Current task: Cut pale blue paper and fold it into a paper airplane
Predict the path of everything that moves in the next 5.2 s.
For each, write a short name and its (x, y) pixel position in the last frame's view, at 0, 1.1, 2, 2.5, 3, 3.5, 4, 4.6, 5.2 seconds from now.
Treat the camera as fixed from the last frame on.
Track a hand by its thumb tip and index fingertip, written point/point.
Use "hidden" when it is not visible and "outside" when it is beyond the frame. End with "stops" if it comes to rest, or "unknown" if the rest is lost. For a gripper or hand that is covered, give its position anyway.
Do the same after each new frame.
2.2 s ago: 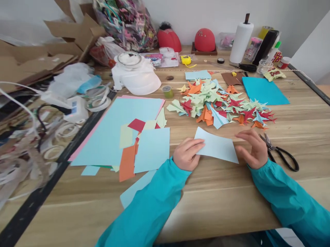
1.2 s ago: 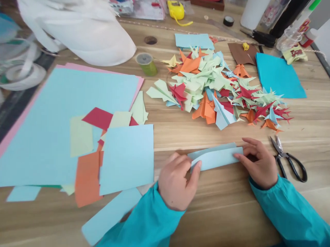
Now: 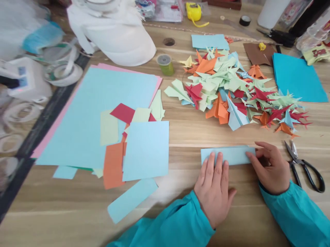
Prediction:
right hand: (249, 154)/(255, 143) (249, 154)/(253, 145) (248, 155)/(246, 151) (246, 157)/(244, 150) (248, 156)/(244, 151) (245, 158)/(244, 151) stops

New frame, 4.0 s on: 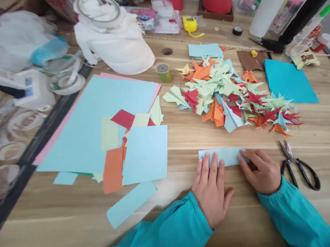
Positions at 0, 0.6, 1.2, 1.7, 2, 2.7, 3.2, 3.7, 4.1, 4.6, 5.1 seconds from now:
small pale blue paper sheet: (222, 156) (221, 157) (221, 156) (221, 155) (221, 155) (222, 156) (224, 156) (224, 155) (225, 158) (225, 159) (231, 155)
left hand: (229, 188)/(224, 161) (230, 188)/(224, 161) (230, 187)/(225, 160) (231, 187)/(227, 161) (233, 188)/(227, 161) (234, 188)/(232, 162) (233, 187)/(230, 163) (234, 188)/(227, 161) (214, 186)/(212, 163) (201, 181)/(205, 168) (223, 164)/(220, 163)
right hand: (240, 160)/(241, 151) (241, 159)/(241, 151) (242, 160)/(241, 151) (241, 160)/(240, 151) (241, 160)/(240, 150) (242, 158)/(240, 151) (232, 172)/(230, 168) (231, 175)/(229, 166) (248, 171)/(244, 170) (253, 169)/(247, 170) (239, 168)/(235, 165)

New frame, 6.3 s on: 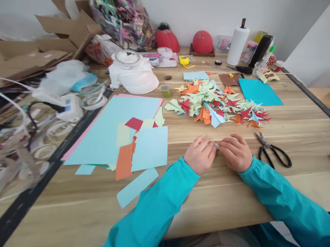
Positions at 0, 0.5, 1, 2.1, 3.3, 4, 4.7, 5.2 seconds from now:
small pale blue paper sheet: (217, 145) (216, 141) (217, 143) (207, 150) (202, 149) (203, 145) (218, 144) (219, 146)
left hand: (215, 150)/(218, 147) (205, 146)/(209, 145) (208, 148)/(208, 147) (193, 130)/(194, 139) (183, 127)/(189, 141) (213, 145)/(214, 143) (214, 151)/(217, 148) (215, 151)/(217, 151)
right hand: (224, 150)/(218, 150) (229, 144)/(227, 139) (230, 146)/(225, 145) (218, 154)/(219, 163) (217, 157)/(219, 165) (220, 153)/(220, 154) (230, 150)/(223, 149) (225, 152)/(219, 150)

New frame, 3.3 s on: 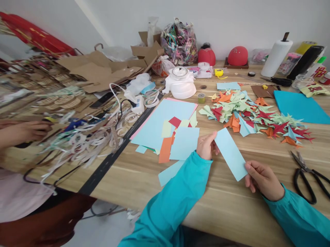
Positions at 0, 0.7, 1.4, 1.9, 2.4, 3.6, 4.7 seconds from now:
small pale blue paper sheet: (230, 154) (231, 151) (246, 153) (246, 155) (245, 155) (244, 153) (237, 153)
left hand: (217, 130)/(219, 144) (242, 152)/(242, 151) (241, 158)/(244, 157) (241, 159)/(243, 159) (240, 158)/(243, 158) (237, 157)/(239, 156) (240, 150)/(237, 155)
right hand: (244, 165)/(245, 174) (248, 162)/(246, 164) (258, 161)/(251, 159) (253, 162)/(247, 159) (255, 161)/(250, 160) (258, 159)/(252, 156) (253, 157)/(249, 160)

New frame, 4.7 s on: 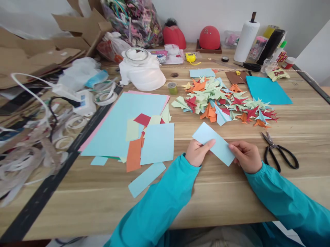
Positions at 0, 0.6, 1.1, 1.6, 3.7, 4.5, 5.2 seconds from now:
small pale blue paper sheet: (214, 144) (210, 142) (219, 148) (219, 149) (228, 167) (225, 142) (223, 151)
left hand: (217, 141)/(215, 146) (213, 138)/(210, 145) (226, 149)/(224, 148) (228, 152)/(223, 151) unknown
right hand: (230, 145)/(227, 148) (230, 150)/(229, 141) (221, 160)/(220, 146) (221, 162)/(220, 149) (238, 139)/(238, 145) (238, 139)/(243, 137) (235, 146)/(235, 136)

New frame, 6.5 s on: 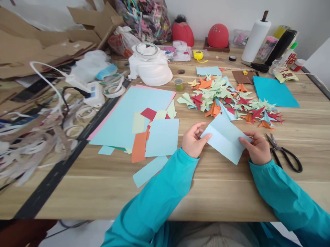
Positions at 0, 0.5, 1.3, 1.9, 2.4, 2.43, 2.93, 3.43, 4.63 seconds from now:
small pale blue paper sheet: (225, 138) (225, 147) (230, 143) (232, 147) (227, 146) (227, 146) (220, 149) (219, 158) (234, 151)
left hand: (213, 135)/(206, 124) (216, 139)/(211, 127) (220, 148)/(220, 137) (230, 156)/(222, 134) (227, 150)/(220, 130) (226, 149)/(220, 131) (221, 142)/(218, 144) (217, 137)/(213, 136) (228, 155)/(223, 133)
right hand: (239, 138)/(242, 134) (237, 140)/(240, 135) (240, 138)/(239, 137) (237, 142)/(235, 140) (231, 149)/(228, 146) (231, 149)/(228, 147) (230, 152)/(225, 152) (226, 160)/(229, 164) (239, 138)/(236, 139)

